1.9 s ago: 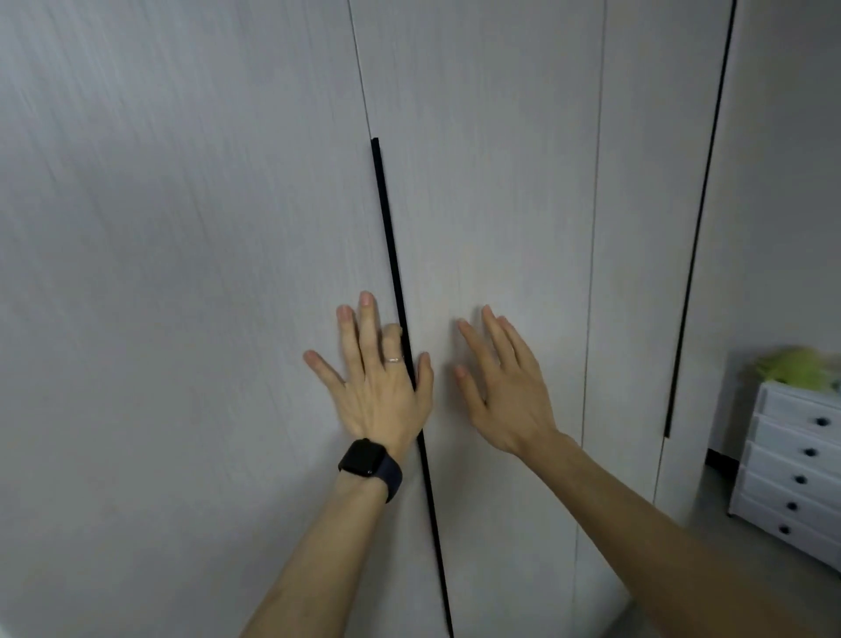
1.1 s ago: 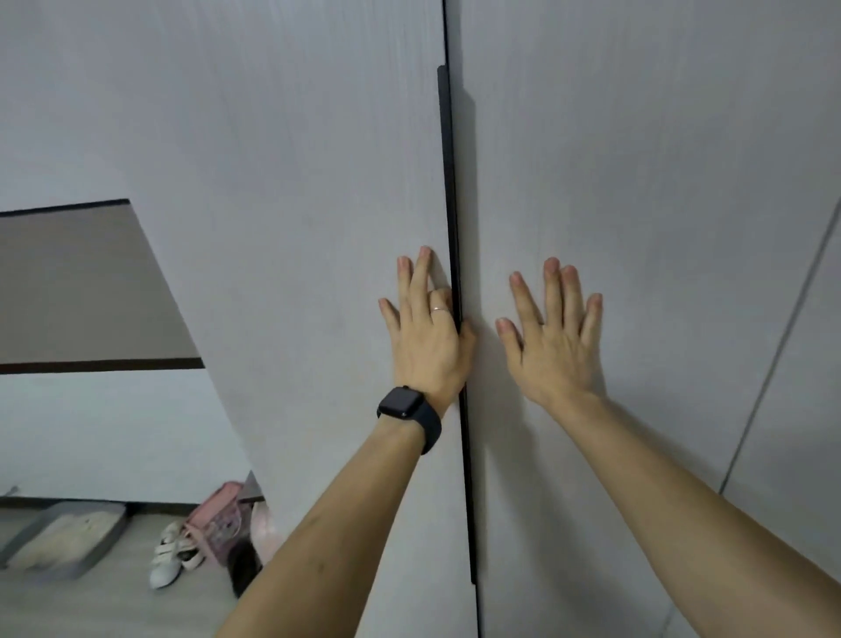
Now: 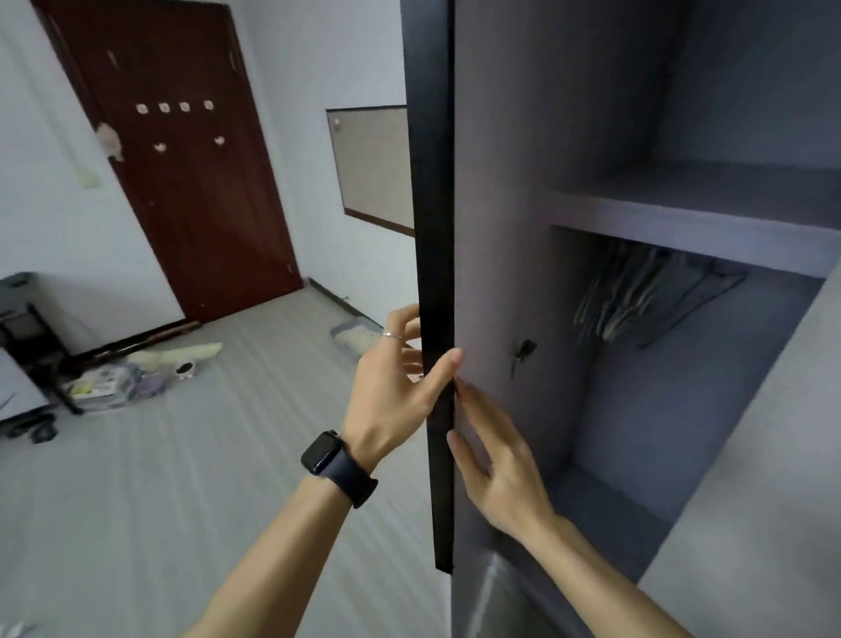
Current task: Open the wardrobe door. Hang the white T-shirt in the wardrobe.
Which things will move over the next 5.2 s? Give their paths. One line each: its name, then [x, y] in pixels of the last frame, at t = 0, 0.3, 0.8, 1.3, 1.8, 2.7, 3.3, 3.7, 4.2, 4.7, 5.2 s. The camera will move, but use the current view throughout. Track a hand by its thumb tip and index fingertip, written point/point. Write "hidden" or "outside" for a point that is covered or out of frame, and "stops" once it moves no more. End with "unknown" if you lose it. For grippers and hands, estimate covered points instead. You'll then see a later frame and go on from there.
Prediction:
wardrobe door with long black handle: [480, 309] [441, 286] [421, 265] stops
plain light wardrobe door: [775, 500] [775, 500] [775, 500] [775, 500] outside outside outside outside hidden hidden hidden
left hand: [462, 349]/[436, 303] [354, 314]/[334, 277] [437, 377]/[419, 326] [708, 366]/[712, 329] [783, 330]/[793, 325] outside outside outside outside unknown
right hand: [453, 430]/[460, 381] [382, 418]/[385, 359] [531, 422]/[533, 384] outside outside [755, 595]/outside outside outside outside unknown

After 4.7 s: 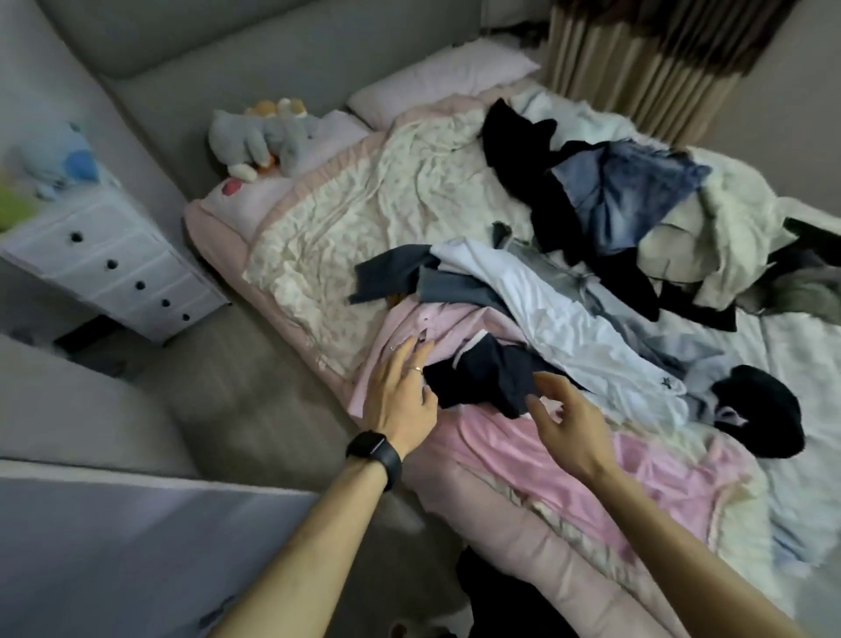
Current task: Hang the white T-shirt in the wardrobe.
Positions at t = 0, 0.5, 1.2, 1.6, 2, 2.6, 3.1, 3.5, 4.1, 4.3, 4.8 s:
white T-shirt with black prints: [565, 329] [562, 306] [575, 274] [393, 238] [255, 610] outside outside outside hidden outside outside
left hand: [423, 390]/[427, 343] [479, 348]/[476, 319] [526, 301]/[504, 279] [343, 354]/[330, 349] [159, 618]/[144, 634] outside outside unknown
right hand: [530, 400]/[533, 379] [550, 339]/[568, 306] [551, 206]/[547, 217] [436, 56]/[449, 86] [291, 451]/[316, 388] outside outside outside outside outside outside

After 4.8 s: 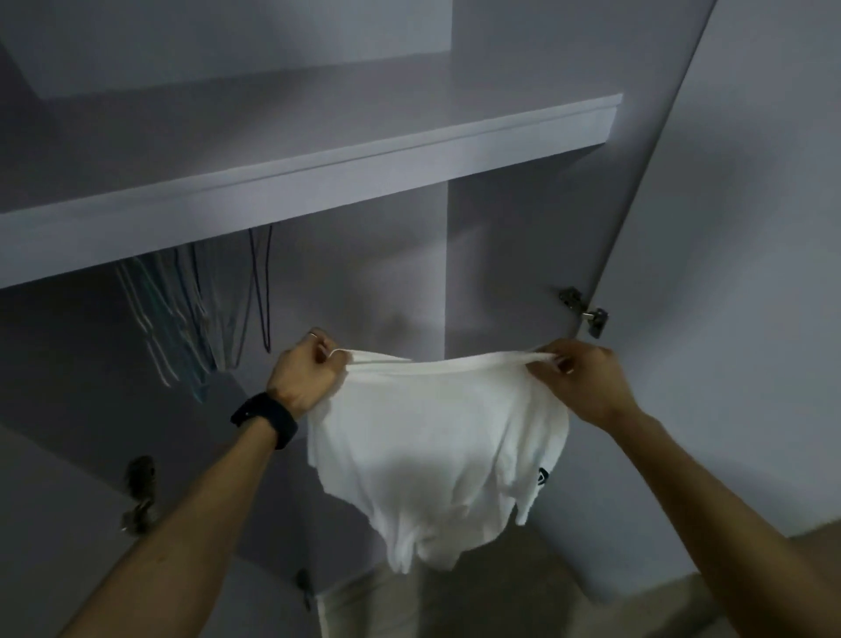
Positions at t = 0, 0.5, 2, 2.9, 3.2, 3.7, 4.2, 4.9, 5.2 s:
white T-shirt with black prints: [434, 447] [461, 441] [436, 481] [355, 520] [358, 534] [315, 521] [178, 567] [190, 585] [201, 574]
purple wire hanger: [261, 283] [261, 283] [261, 283] [261, 283] [261, 283] [261, 283] [262, 263] [276, 250] [326, 269]
left hand: [343, 352]/[332, 360] [426, 416]/[415, 426] [330, 417]/[327, 451] [258, 480]/[233, 499] [241, 469]/[238, 483] [132, 488]/[127, 472] [18, 474]/[15, 463] [48, 488]/[34, 426] [59, 488]/[62, 443]
right hand: [532, 366]/[533, 358] [541, 356]/[533, 352] [481, 350]/[482, 350] [439, 374]/[434, 380] [421, 395]/[404, 385] [358, 384]/[385, 385] [236, 316]/[271, 288] [277, 274]/[287, 297] [338, 304]/[351, 334]

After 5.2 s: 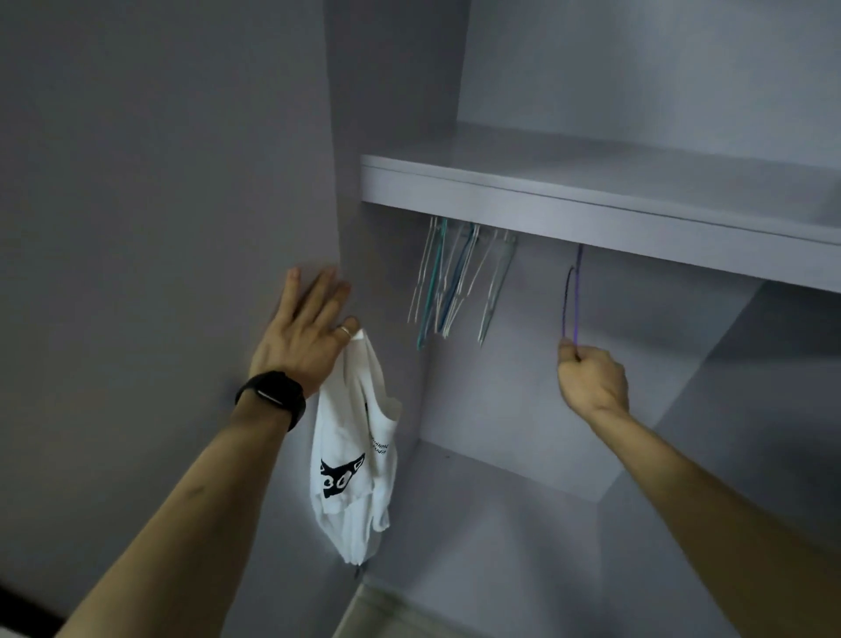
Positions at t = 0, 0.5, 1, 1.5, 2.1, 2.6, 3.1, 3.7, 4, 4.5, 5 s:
white T-shirt with black prints: [352, 454] [450, 552] outside outside [503, 587] [520, 549] [588, 581] [563, 595] [541, 603] outside [713, 635]
purple wire hanger: [573, 309] [575, 441] [600, 517] [684, 568] [539, 459] [599, 484] [624, 456] [608, 463] [589, 479] [622, 510] [719, 471]
left hand: [336, 332]/[350, 310] [505, 440]/[530, 387] [543, 509]/[540, 517] [557, 551]/[579, 512] [510, 404]/[502, 404] [473, 373]/[479, 372] [540, 447]/[534, 434] [621, 450]/[594, 454] [640, 437]/[582, 455] [660, 467]/[624, 491] [740, 446]/[703, 399]
right hand: [568, 341]/[561, 373] [617, 522]/[606, 553] outside [772, 565]/[777, 598] [607, 477]/[619, 513] [658, 497]/[670, 533] [638, 392]/[667, 445] [712, 469]/[691, 459] [717, 523]/[699, 526] [735, 582]/[729, 572] [821, 562]/[834, 581]

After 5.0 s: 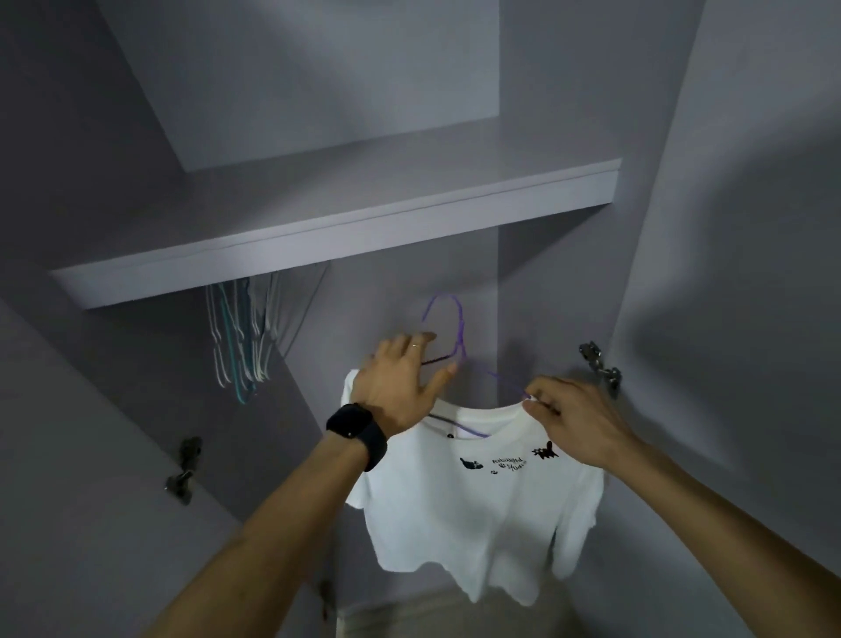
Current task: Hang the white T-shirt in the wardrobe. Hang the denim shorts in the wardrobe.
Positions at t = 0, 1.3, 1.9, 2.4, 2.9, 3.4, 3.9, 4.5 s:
white T-shirt with black prints: [476, 493] [512, 347] [513, 343] [525, 332] [513, 312] [513, 312] [513, 312] hidden
purple wire hanger: [457, 381] [518, 252] [521, 246] [516, 238] [519, 246] [519, 246] hidden hidden
left hand: [451, 363]/[432, 337] [442, 242]/[425, 200] [446, 245]/[429, 203] [442, 252]/[421, 202] [468, 320]/[458, 268] [576, 462]/[589, 414] outside unknown
right hand: [530, 402]/[539, 409] [530, 268]/[535, 267] [536, 259]/[548, 260] [525, 252]/[539, 248] [542, 340]/[538, 323] [642, 514]/[656, 499] outside unknown

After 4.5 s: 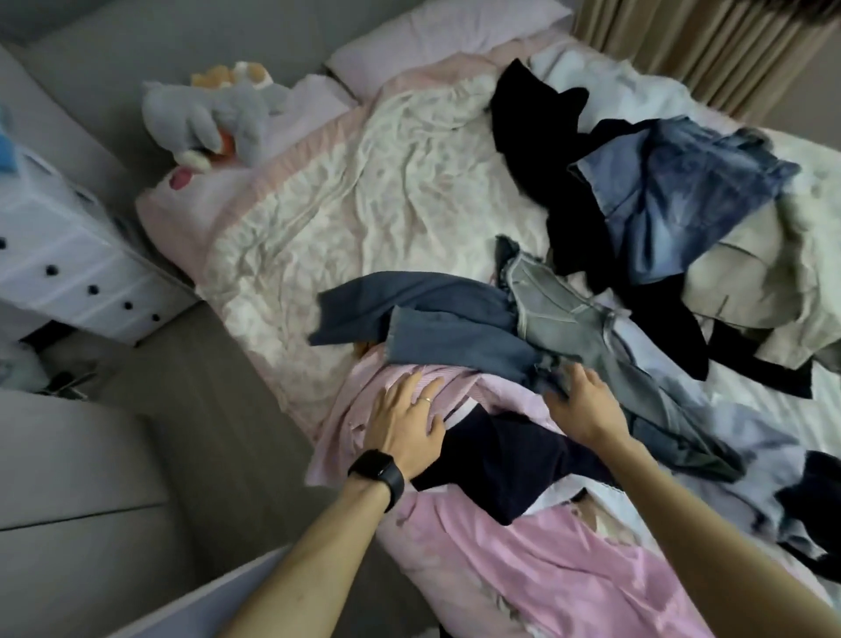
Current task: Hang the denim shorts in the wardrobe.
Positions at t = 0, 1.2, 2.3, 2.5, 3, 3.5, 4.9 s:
gray-blue denim garment: [539, 342] [434, 579] outside outside hidden outside outside
left hand: [435, 415]/[437, 382] [402, 533]/[395, 524] [168, 525]/[136, 559] [231, 491]/[203, 432] [193, 334]/outside outside unknown
right hand: [546, 395]/[564, 376] [434, 604]/[437, 602] [360, 482]/[363, 503] [293, 427]/[308, 437] [70, 26]/[143, 38] outside [401, 94]/[398, 72]

